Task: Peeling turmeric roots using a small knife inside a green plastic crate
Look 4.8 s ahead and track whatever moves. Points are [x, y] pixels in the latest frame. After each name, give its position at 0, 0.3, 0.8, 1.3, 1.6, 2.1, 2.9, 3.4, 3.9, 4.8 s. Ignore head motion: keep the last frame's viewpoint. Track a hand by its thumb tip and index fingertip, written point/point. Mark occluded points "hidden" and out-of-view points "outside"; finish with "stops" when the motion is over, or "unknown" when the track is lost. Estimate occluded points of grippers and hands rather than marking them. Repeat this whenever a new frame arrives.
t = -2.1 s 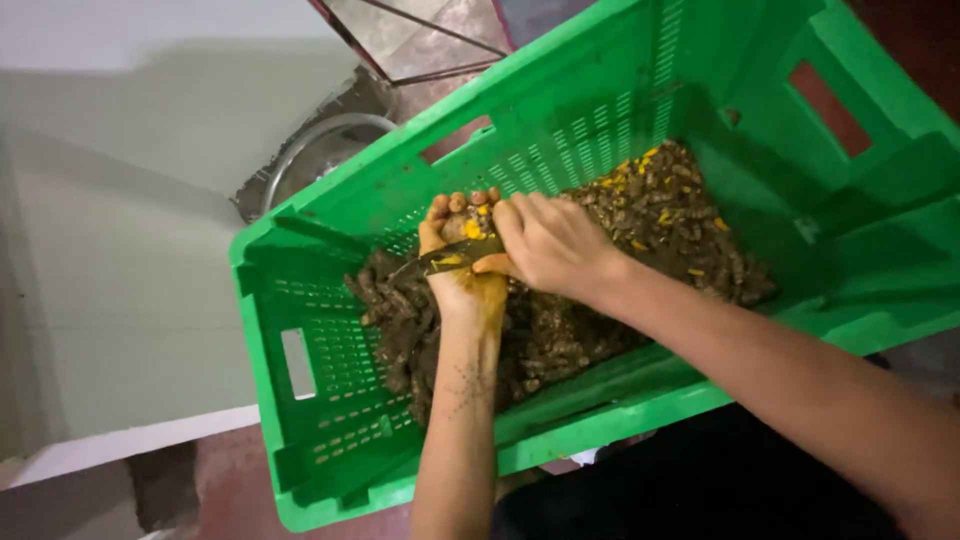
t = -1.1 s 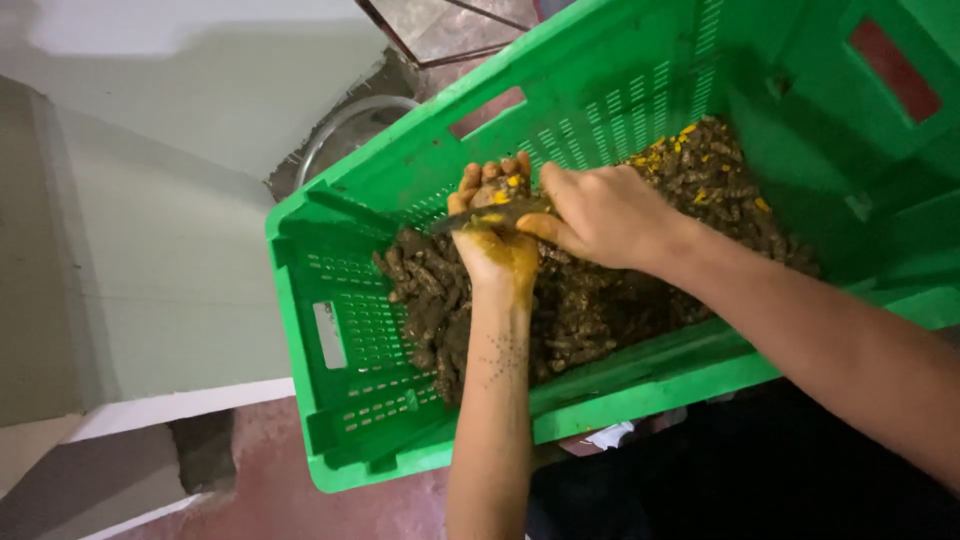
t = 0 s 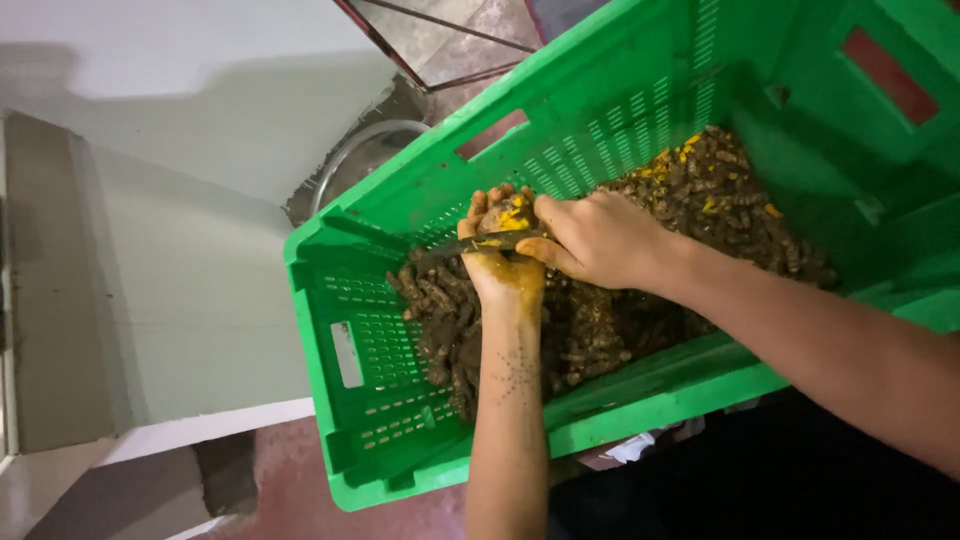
small knife: [502, 240] [509, 248] [499, 235] [538, 188] [504, 241] [495, 244] [530, 159] [524, 168] [506, 225] [515, 228]
left hand: [478, 212]/[481, 194] [481, 216]/[484, 198] [468, 217]/[476, 209] [479, 212]/[489, 197] [474, 217]/[482, 198] [455, 221]/[471, 216] [474, 205]/[489, 193] [484, 193]/[522, 193] [487, 198]/[506, 200] [480, 205]/[505, 206]
right hand: [520, 240]/[554, 224] [521, 258]/[552, 217] [507, 255]/[536, 217] [543, 202]/[566, 209] [524, 245]/[550, 229] [507, 254]/[538, 214] [547, 183]/[574, 186] [524, 206]/[528, 192] [522, 232]/[560, 203] [526, 234]/[567, 199]

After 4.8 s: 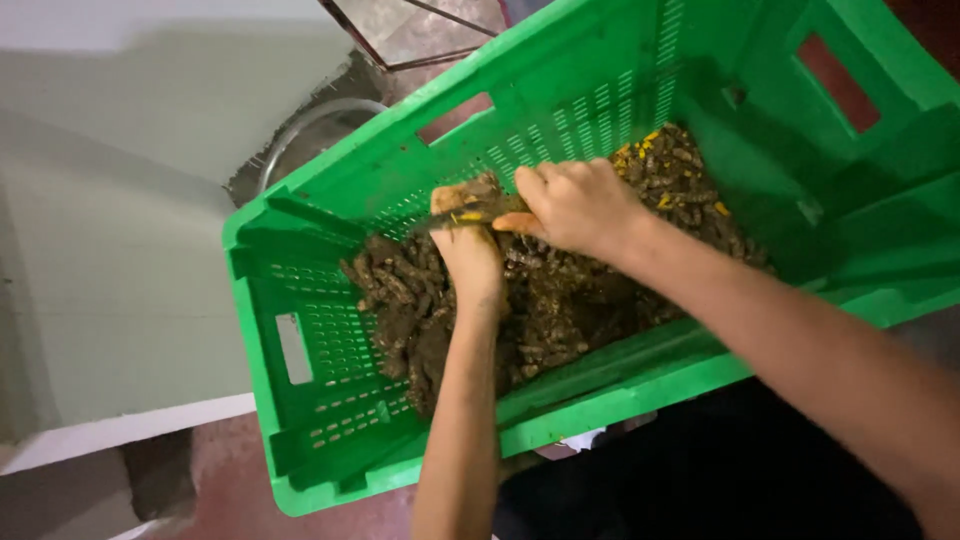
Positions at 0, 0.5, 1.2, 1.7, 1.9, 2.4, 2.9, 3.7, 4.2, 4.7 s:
small knife: [483, 214] [488, 211] [542, 115] [489, 194] [479, 195] [488, 196] [486, 198] [483, 202] [475, 207] [460, 178]
knobby turmeric root: [477, 195] [470, 199] [522, 182] [490, 178] [478, 181] [483, 197] [521, 209] [481, 179] [471, 179] [468, 170]
left hand: [446, 189]/[472, 192] [485, 201]/[487, 196] [503, 155]/[512, 185] [459, 176]/[491, 171] [451, 180]/[475, 173] [463, 191]/[484, 192] [491, 191]/[512, 196] [436, 163]/[476, 166] [427, 169]/[465, 168] [438, 172]/[447, 160]
right hand: [494, 221]/[537, 187] [494, 215]/[538, 186] [554, 118]/[574, 168] [502, 207]/[543, 186] [491, 209]/[535, 190] [497, 203]/[536, 201] [539, 173]/[569, 205] [494, 213]/[532, 194] [484, 218]/[518, 188] [479, 203]/[518, 191]

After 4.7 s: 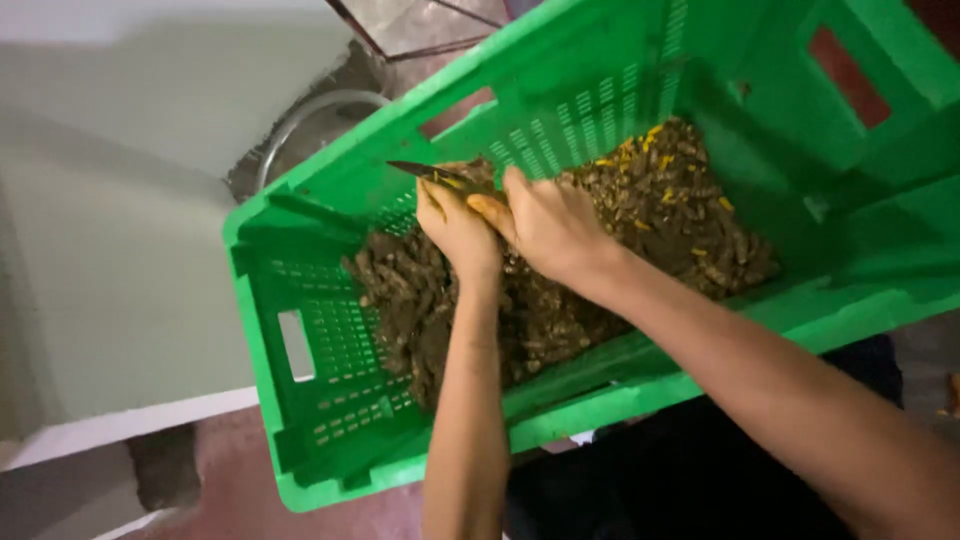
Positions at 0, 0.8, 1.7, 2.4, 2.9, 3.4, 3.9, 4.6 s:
small knife: [459, 185] [474, 214] [472, 187] [467, 223] [493, 196] [482, 194] [470, 192] [454, 226]
knobby turmeric root: [466, 175] [477, 191] [477, 207] [475, 209] [489, 209] [467, 245] [442, 186] [438, 214]
left hand: [437, 178]/[445, 166] [437, 174]/[478, 179] [442, 188]/[483, 214] [450, 186]/[483, 211] [475, 184]/[481, 207] [426, 207]/[453, 219] [403, 169]/[412, 177] [412, 195]/[436, 208]
right hand: [478, 210]/[517, 196] [491, 234]/[533, 208] [487, 215]/[516, 218] [486, 235]/[527, 229] [513, 202]/[494, 250] [560, 193]/[574, 201] [484, 217]/[508, 201] [465, 233]/[501, 199]

